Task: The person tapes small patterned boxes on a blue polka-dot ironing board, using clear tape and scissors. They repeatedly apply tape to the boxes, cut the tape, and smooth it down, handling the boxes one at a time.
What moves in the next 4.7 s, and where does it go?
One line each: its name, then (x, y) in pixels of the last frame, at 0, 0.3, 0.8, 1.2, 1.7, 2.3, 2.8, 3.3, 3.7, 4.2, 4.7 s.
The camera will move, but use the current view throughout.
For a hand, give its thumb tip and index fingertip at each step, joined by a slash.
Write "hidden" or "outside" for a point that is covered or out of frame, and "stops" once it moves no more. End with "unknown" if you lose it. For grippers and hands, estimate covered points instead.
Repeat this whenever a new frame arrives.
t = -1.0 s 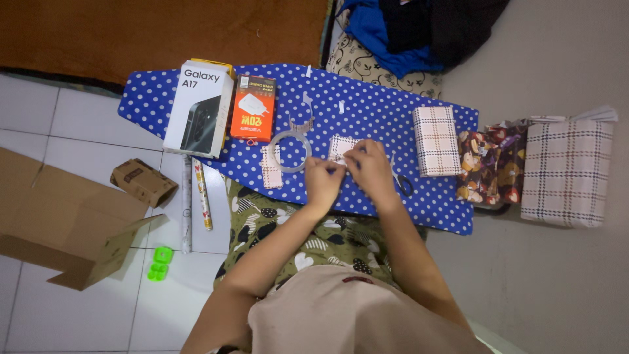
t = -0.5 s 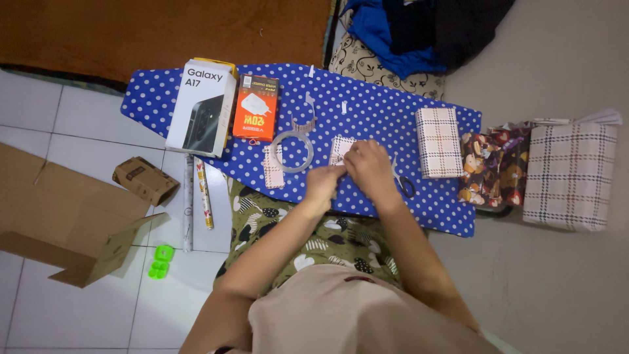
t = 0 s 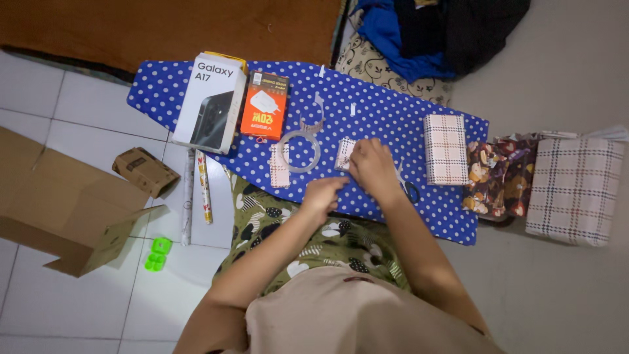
left hand: (341, 185)/(348, 181) (343, 181)/(349, 177) (341, 183)/(348, 161) (347, 189)/(350, 166) (354, 168)/(362, 143) (339, 169)/(336, 135) (338, 164)/(337, 146) (345, 161)/(343, 155) (347, 158)/(344, 154) (345, 156)/(345, 151) (349, 156)/(346, 146)
right hand: (351, 163)/(353, 160) (352, 162)/(353, 159) (366, 163)/(360, 151) (375, 176)/(378, 160) (381, 174)/(389, 161) (345, 165)/(353, 143) (348, 157)/(350, 155) (350, 162)/(354, 153) (354, 162)/(361, 158) (360, 158)/(357, 144) (362, 164)/(365, 141)

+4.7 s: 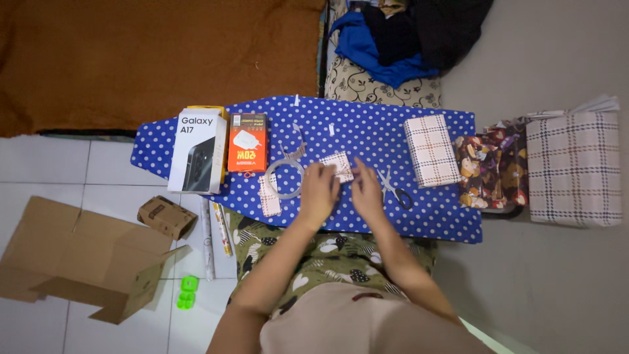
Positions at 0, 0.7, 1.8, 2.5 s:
left hand: (337, 178)/(333, 168) (328, 177)/(323, 170) (325, 177)/(323, 171) (328, 185)/(319, 164)
right hand: (357, 181)/(356, 159) (349, 176)/(352, 162) (343, 179)/(351, 165) (350, 185)/(354, 162)

